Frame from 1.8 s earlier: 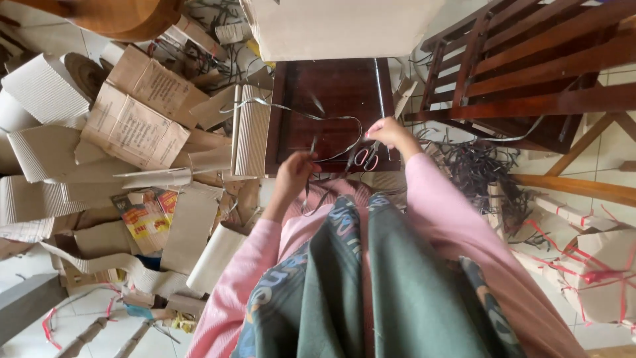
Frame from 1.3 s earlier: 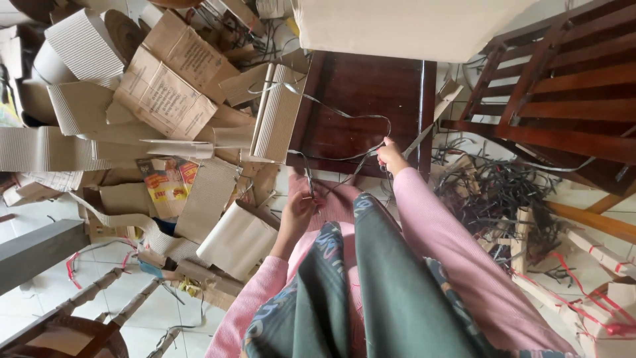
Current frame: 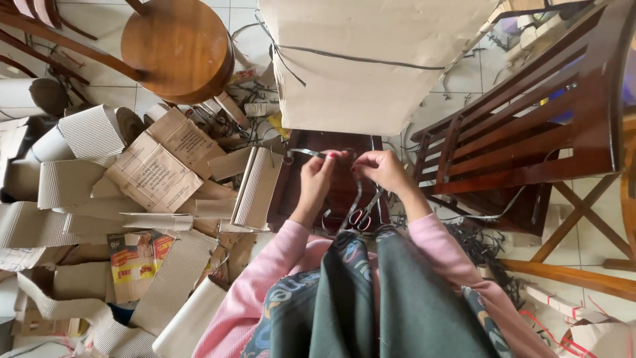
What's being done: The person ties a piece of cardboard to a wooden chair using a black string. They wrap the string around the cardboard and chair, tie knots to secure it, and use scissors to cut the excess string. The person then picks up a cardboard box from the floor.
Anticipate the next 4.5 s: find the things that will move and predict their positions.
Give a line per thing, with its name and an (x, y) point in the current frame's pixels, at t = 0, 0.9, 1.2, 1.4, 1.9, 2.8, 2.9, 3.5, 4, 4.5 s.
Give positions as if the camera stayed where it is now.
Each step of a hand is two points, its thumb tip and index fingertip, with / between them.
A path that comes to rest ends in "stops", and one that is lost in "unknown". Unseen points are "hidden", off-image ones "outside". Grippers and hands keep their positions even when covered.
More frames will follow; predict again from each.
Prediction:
long black string: (343, 157) (369, 108) (349, 119) (381, 100) (365, 111) (330, 133) (333, 131) (344, 119) (348, 144) (384, 132)
left hand: (333, 150)/(342, 151) (320, 179)/(302, 141) (348, 117)/(350, 108) (318, 110)/(322, 105) (324, 116)/(328, 113) (331, 130)/(329, 128) (336, 139)/(336, 138) (296, 147)/(280, 147) (314, 123)/(329, 131) (386, 170)/(399, 148)
right hand: (353, 167)/(352, 165) (463, 60)/(451, 62) (357, 140)/(354, 119) (435, 93)/(433, 99) (400, 104)/(404, 117) (325, 160)/(346, 110) (333, 147)/(329, 143) (385, 108)/(379, 104) (391, 194)/(392, 162) (387, 74)/(387, 78)

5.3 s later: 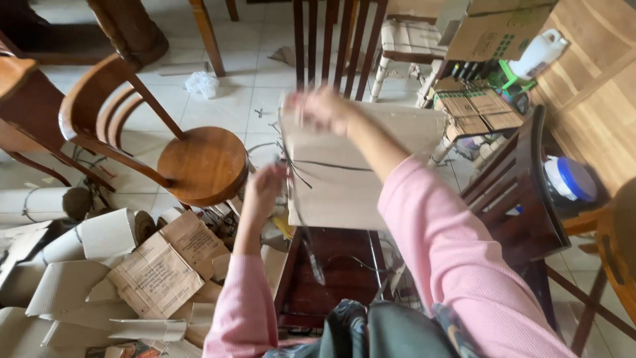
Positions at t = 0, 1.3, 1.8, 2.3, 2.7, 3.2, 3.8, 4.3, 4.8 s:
long black string: (291, 164) (297, 45) (275, 148) (276, 269) (285, 195) (339, 245) (319, 261) (294, 253) (331, 228)
left hand: (275, 174)/(290, 175) (218, 126)/(221, 112) (244, 148)/(250, 141) (267, 232)/(271, 225) (270, 209)/(275, 207) (367, 269)/(370, 278) (329, 275)/(334, 285) (306, 289)/(299, 295) (284, 293)/(286, 296)
right hand: (290, 100)/(287, 107) (403, 10)/(398, 14) (454, 170)/(456, 175) (400, 286)/(400, 301) (465, 202)/(470, 192) (344, 322)/(342, 312) (378, 232)/(370, 242) (379, 196)/(372, 198) (278, 240)/(277, 253)

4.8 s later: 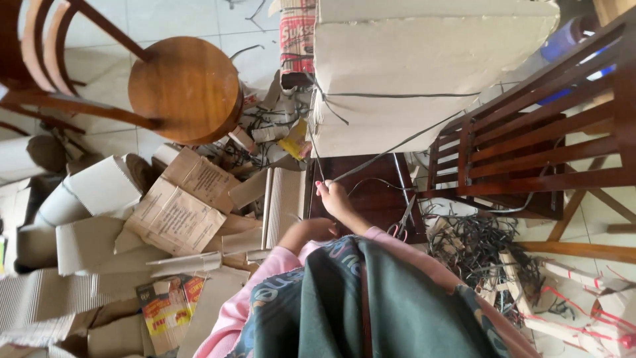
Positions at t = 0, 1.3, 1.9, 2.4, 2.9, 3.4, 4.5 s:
long black string: (373, 159) (383, 144) (379, 156) (376, 156) (386, 150) (395, 145) (409, 162)
left hand: (330, 231)/(331, 231) (295, 151)/(301, 149) (256, 150)/(259, 145) (307, 182)/(312, 188) (333, 177)/(337, 184) (336, 171)/(341, 180) (343, 178)/(347, 181)
right hand: (317, 181)/(318, 194) (327, 180)/(330, 182) (333, 187)/(334, 187) (334, 193)/(335, 194) (329, 192)/(331, 194) (434, 122)/(434, 120) (426, 140)/(423, 141)

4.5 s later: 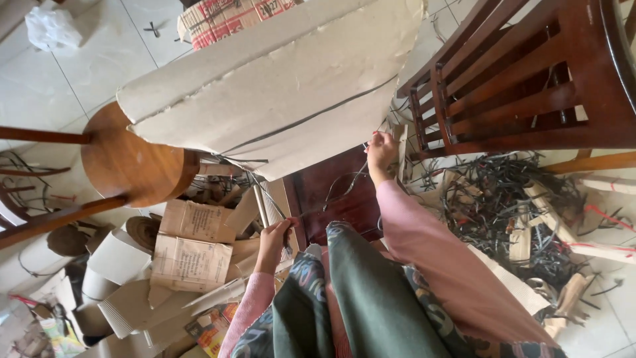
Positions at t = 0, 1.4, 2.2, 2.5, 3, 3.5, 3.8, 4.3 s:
long black string: (360, 171) (240, 182) (276, 172) (288, 173) (302, 168) (292, 169) (289, 175) (291, 175)
left hand: (288, 221)/(296, 222) (237, 244)/(242, 239) (269, 285)/(276, 285) (249, 225)/(246, 216) (259, 192)/(262, 188) (272, 232)/(277, 227) (281, 227)/(286, 222) (241, 203)/(240, 192)
right hand: (376, 133)/(374, 134) (218, 201)/(220, 199) (246, 188)/(250, 187) (255, 197)/(260, 205) (260, 202)/(265, 204) (268, 182)/(272, 181) (265, 195)/(268, 191) (273, 198)/(273, 196)

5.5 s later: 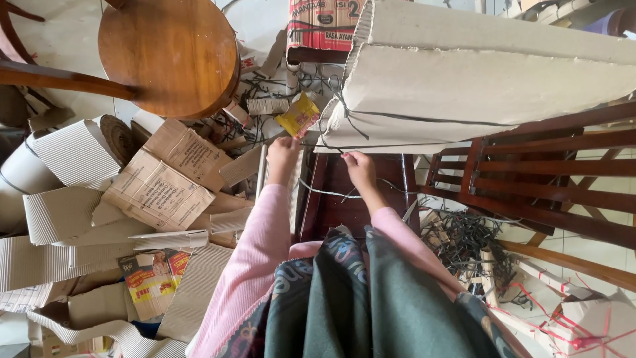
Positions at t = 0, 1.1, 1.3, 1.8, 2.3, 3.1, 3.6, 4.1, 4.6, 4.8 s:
long black string: (358, 147) (364, 137) (363, 136) (360, 134) (348, 134) (352, 134) (348, 133) (339, 133) stops
left hand: (302, 139)/(302, 146) (314, 133)/(314, 133) (301, 125)/(304, 127) (301, 117)/(304, 123) (319, 143)/(321, 144) (324, 133)/(328, 128) (334, 143)/(327, 135) (329, 144)/(326, 140) (324, 140)/(323, 138) (324, 140)/(322, 138)
right hand: (343, 153)/(342, 153) (316, 151)/(320, 157) (322, 152)/(323, 156) (344, 154)/(348, 159) (333, 135)/(336, 139) (334, 148)/(336, 146) (329, 154)/(329, 151) (327, 138)/(331, 136) (329, 137)/(329, 139) (335, 137)/(334, 141)

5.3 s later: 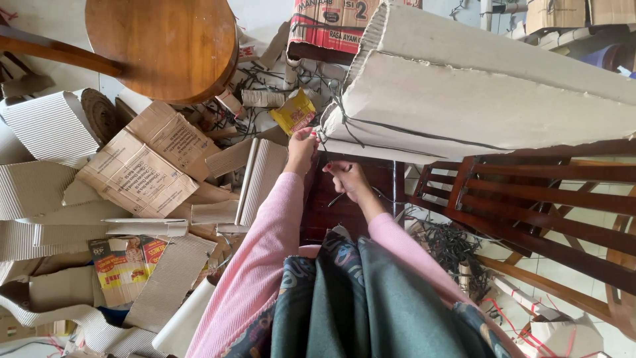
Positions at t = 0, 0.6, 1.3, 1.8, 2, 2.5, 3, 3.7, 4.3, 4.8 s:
long black string: (340, 140) (343, 144) (348, 143) (343, 145) (344, 143) (337, 139) (337, 142) (343, 142) (375, 163) (383, 178)
scissors: hidden hidden (405, 235) (385, 233) (378, 222) (350, 193) (342, 170) (331, 191) (339, 250) (391, 218)
left hand: (314, 132)/(310, 129) (300, 121)/(300, 117) (331, 153)/(331, 159) (310, 151)/(312, 155) (314, 152)/(313, 154) (304, 153)/(310, 160) (306, 156)/(313, 164) (291, 162)/(297, 168) (349, 145)/(337, 133) (327, 138)/(327, 135)
right hand: (329, 162)/(325, 163) (356, 163)/(353, 169) (373, 214)/(371, 215) (369, 241)/(373, 245) (364, 234)/(367, 240) (343, 206)/(344, 208) (343, 168)/(340, 189) (326, 192)/(324, 207) (332, 256)/(335, 259) (382, 221)/(390, 231)

